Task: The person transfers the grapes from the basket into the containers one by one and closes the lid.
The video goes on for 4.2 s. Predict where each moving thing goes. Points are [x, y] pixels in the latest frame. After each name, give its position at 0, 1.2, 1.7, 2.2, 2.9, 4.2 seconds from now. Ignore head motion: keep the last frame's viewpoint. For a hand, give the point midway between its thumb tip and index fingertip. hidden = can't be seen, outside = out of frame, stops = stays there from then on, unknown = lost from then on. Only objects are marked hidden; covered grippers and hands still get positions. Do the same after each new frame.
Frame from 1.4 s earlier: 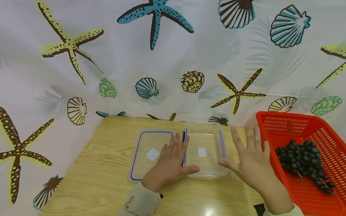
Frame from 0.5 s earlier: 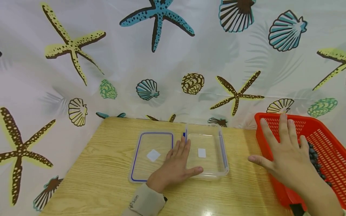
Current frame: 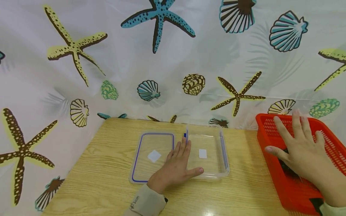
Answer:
bunch of dark grapes: hidden hidden [289, 160] [287, 149] [286, 148] [274, 136]
right hand: [251, 129] [254, 143] [258, 154] [258, 136] [257, 135] [246, 122]

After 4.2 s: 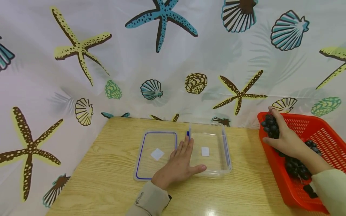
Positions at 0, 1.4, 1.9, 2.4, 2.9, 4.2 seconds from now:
bunch of dark grapes: [276, 134] [228, 135] [209, 141] [199, 148] [200, 147] [197, 145]
right hand: [248, 121] [205, 119] [189, 127] [183, 128] [187, 133] [190, 133]

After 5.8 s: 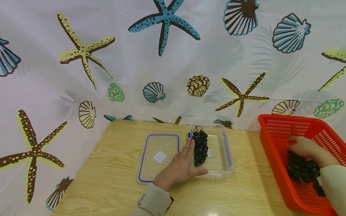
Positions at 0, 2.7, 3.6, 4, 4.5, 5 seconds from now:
bunch of dark grapes: hidden [288, 155] [258, 136] [236, 137] [219, 140] [215, 150]

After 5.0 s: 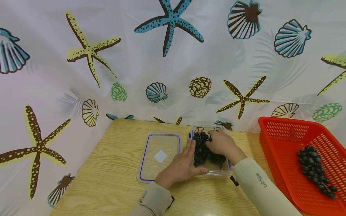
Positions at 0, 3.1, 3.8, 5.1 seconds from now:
bunch of dark grapes: [315, 170] [309, 165] [302, 156] [285, 141]
right hand: [195, 134] [279, 155] [274, 145] [256, 132]

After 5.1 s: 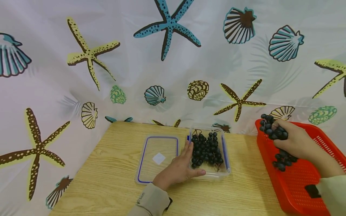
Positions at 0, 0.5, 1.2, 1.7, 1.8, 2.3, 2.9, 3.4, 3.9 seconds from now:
bunch of dark grapes: [279, 142] [262, 135] [236, 131] [222, 131] [220, 132] [201, 153] [201, 153] [201, 152] [201, 156]
right hand: [253, 134] [239, 128] [216, 124] [205, 127] [202, 130] [191, 153] [186, 146] [188, 144] [185, 147]

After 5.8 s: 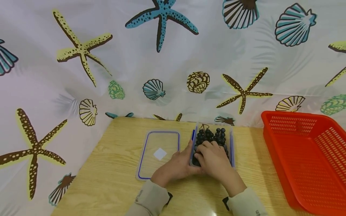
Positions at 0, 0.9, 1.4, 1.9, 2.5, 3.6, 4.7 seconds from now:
bunch of dark grapes: [204, 152] [215, 156] stops
clear plastic lid with blue seal: [159, 155] [159, 155] [161, 155] [161, 144] [161, 132] [162, 120] [172, 117]
left hand: [188, 148] [158, 140] [147, 140] [146, 129] [143, 120] [133, 112] [150, 121]
right hand: [184, 150] [157, 142] [160, 142] [160, 134] [169, 127] [172, 128] [181, 123]

